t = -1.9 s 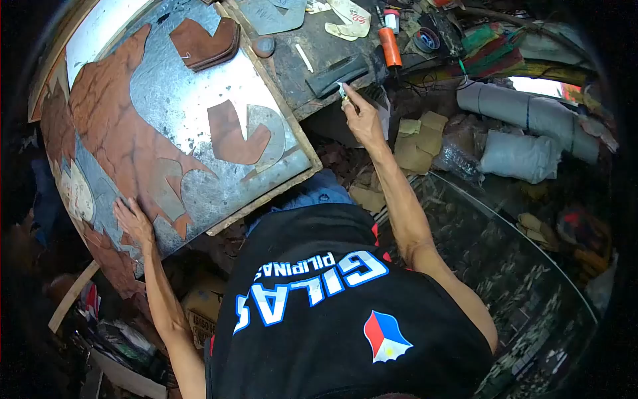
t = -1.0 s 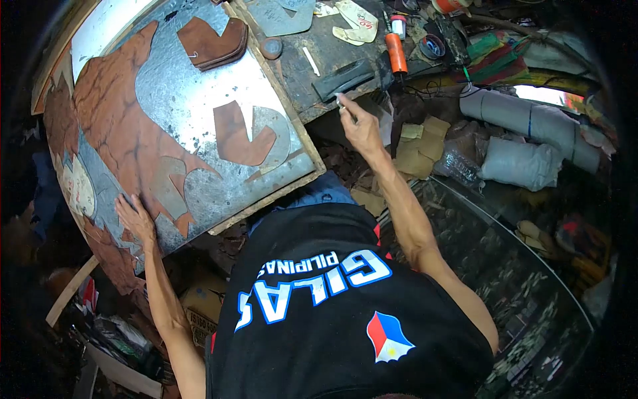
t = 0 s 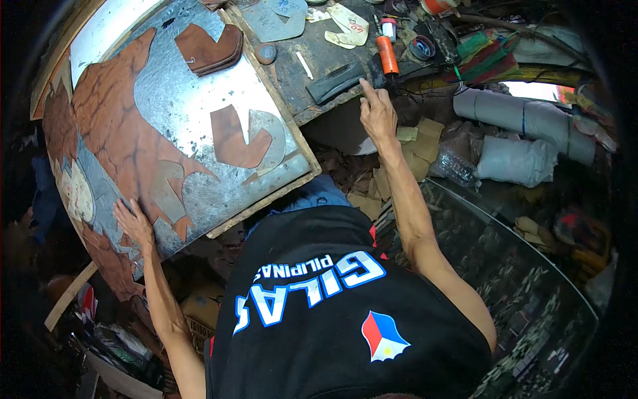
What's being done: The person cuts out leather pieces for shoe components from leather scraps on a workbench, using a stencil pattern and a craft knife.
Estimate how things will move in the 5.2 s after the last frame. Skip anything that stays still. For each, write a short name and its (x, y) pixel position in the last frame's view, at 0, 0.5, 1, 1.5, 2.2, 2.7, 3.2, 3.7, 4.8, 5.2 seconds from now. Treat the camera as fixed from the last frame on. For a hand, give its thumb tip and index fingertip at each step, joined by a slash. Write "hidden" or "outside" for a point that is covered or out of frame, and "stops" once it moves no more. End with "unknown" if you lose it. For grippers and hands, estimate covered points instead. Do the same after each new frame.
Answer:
craft knife: (363, 84) (297, 122) (221, 176) (189, 169) (185, 171) (189, 168) (172, 247) (161, 236) (154, 205) (156, 207)
grey notched stencil: (164, 187) (164, 187) (164, 187) (166, 185) (167, 186) (164, 187) (159, 181) (167, 210) hidden hidden
left hand: (133, 201)/(118, 198) (136, 195)/(121, 199) (164, 219)/(140, 201) (171, 224)/(149, 201) (171, 221)/(157, 201) (167, 221)/(156, 206) (166, 204)/(162, 198) (163, 210)/(180, 177) (177, 195)/(183, 168) (175, 200)/(184, 171)
right hand: (365, 100)/(363, 82) (345, 118)/(333, 102) (213, 185)/(213, 169) (184, 178)/(179, 159) (184, 177)/(177, 161) (176, 179)/(181, 160) (177, 255)/(167, 240) (168, 247)/(161, 235) (150, 209)/(152, 198) (155, 211)/(154, 199)

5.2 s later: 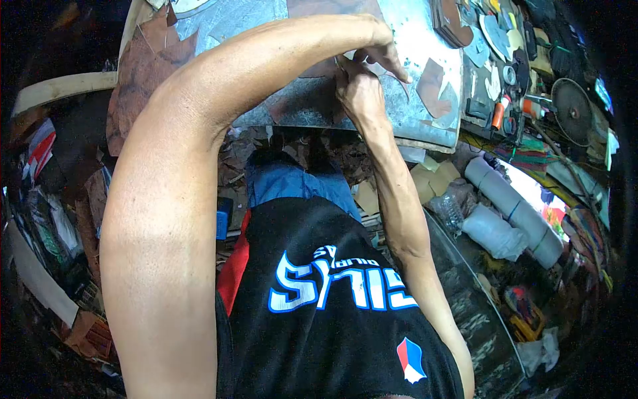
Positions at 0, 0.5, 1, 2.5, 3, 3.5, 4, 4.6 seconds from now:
craft knife: (341, 68) (340, 100) (342, 114) (370, 105) (378, 109) (353, 43) (348, 44) (361, 39)
grey notched stencil: hidden (350, 84) (351, 84) (364, 63) (366, 61) (356, 59) (355, 62) (361, 57)
left hand: (409, 88)/(386, 69) (402, 96)/(381, 71) (404, 96)/(374, 70) (336, 84)/(350, 72) (338, 81)/(350, 70) (347, 89)/(350, 73) stops
right hand: (341, 71)/(340, 60) (346, 109)/(348, 100) (344, 119)/(347, 108) (386, 112)/(373, 101) (390, 115)/(381, 105) (363, 41)/(352, 34) (357, 43)/(347, 38) (371, 40)/(362, 34)

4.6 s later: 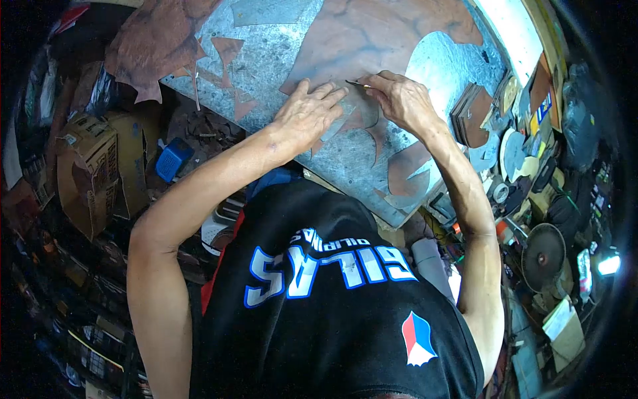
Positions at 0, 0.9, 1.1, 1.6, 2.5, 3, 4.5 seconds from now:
craft knife: (362, 86) (386, 96) (387, 98) (387, 104) (386, 114) (384, 131) (361, 139)
grey notched stencil: (352, 102) (358, 103) (359, 103) (361, 103) (367, 107) (370, 109) (366, 115)
left hand: (317, 126)/(332, 111) (318, 123)/(331, 110) (319, 123)/(331, 110) (319, 125)/(341, 109) (316, 133)/(364, 108) stops
right hand: (372, 92)/(367, 81) (396, 104)/(389, 91) (395, 108)/(389, 94) (392, 112)/(390, 99) (390, 122)/(391, 111) (384, 140)/(387, 132) (358, 140)/(367, 140)

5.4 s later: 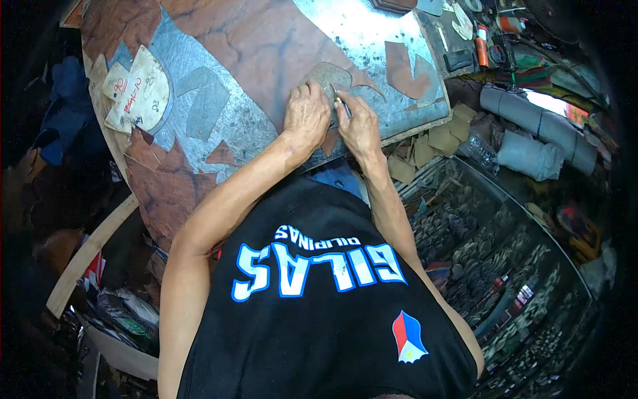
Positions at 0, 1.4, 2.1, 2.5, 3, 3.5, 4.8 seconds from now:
craft knife: (338, 101) (346, 143) (335, 80) (331, 75) (335, 76) (351, 88) (362, 71)
left hand: (319, 110)/(315, 96) (327, 120)/(317, 96) (336, 118)/(316, 94) (337, 119)/(317, 93) (335, 119)/(325, 92) (333, 118)/(326, 89) (326, 115)/(320, 90)
right hand: (340, 105)/(341, 93) (345, 147)/(349, 141) (348, 72)/(335, 71) (339, 68)/(328, 69) (342, 70)/(334, 68) (358, 89)/(357, 85) (389, 84)/(370, 66)

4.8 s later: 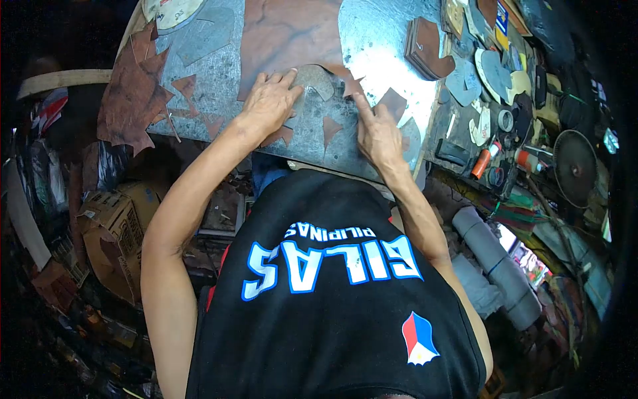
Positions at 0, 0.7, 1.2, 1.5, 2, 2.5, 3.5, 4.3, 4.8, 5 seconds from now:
craft knife: (348, 95) (340, 100) (364, 107) (358, 128) (425, 158) (413, 182) (378, 170) (398, 89) (289, 55) (292, 79)
grey notched stencil: (312, 80) (307, 85) (284, 79) (329, 134) (342, 127) (339, 121) (359, 117) (330, 58) (233, 75) (226, 75)
large brown leather sheet: (292, 35) (292, 35) (292, 35) (292, 35) (292, 35) (292, 35) (283, 29) (279, 51) (266, 40) (266, 40)
notched brown leather piece: hidden hidden (283, 68) (323, 109) (398, 124) (395, 128) stops
left hand: (288, 111)/(299, 87) (308, 121)/(295, 84) (273, 112)/(272, 88) (298, 147)/(316, 130) (296, 148)/(304, 125) (293, 144)/(298, 118) (271, 150)/(268, 140) (313, 176)/(314, 141) (236, 110)/(235, 98) (234, 103)/(232, 76)
right hand: (365, 121)/(357, 94) (346, 120)/(341, 102) (359, 113)/(363, 105) (337, 105)/(330, 111) (422, 142)/(422, 141) (411, 168)/(410, 165) (377, 152)/(386, 144) (383, 75)/(392, 65) (281, 59)/(285, 44) (287, 84)/(289, 69)

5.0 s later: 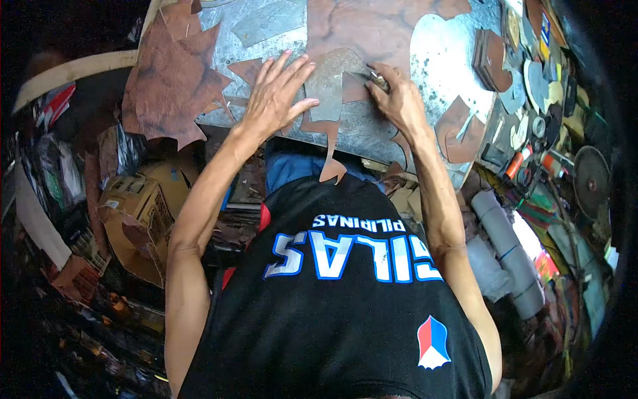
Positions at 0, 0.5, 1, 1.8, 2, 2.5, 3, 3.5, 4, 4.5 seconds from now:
craft knife: (378, 79) (379, 94) (377, 95) (354, 121) (348, 128) (332, 147) (375, 131) (389, 112) (385, 111) (380, 91)
grey notched stencil: (332, 76) (332, 82) (341, 90) (353, 99) (353, 99) (353, 99) (353, 99) (353, 99) (353, 99) (342, 82)
large brown leather sheet: (359, 30) (359, 30) (359, 30) (373, 55) (371, 53) (380, 43) (374, 49) (372, 30) (364, 40) (364, 40)
left hand: (312, 97)/(312, 66) (311, 106)/(306, 64) (310, 109)/(309, 78) (283, 143)/(283, 121) (272, 138)/(283, 115) (281, 192)/(279, 179) (287, 154)/(279, 126) (353, 144)/(349, 111) (306, 61)/(304, 47) (324, 106)/(320, 74)
right hand: (373, 84)/(373, 66) (371, 96)/(376, 79) (372, 96)/(377, 79) (333, 170)/(321, 145) (330, 163)/(323, 148) (341, 160)/(341, 143) (373, 148)/(370, 128) (389, 134)/(379, 117) (365, 128)/(362, 112) (369, 94)/(376, 70)

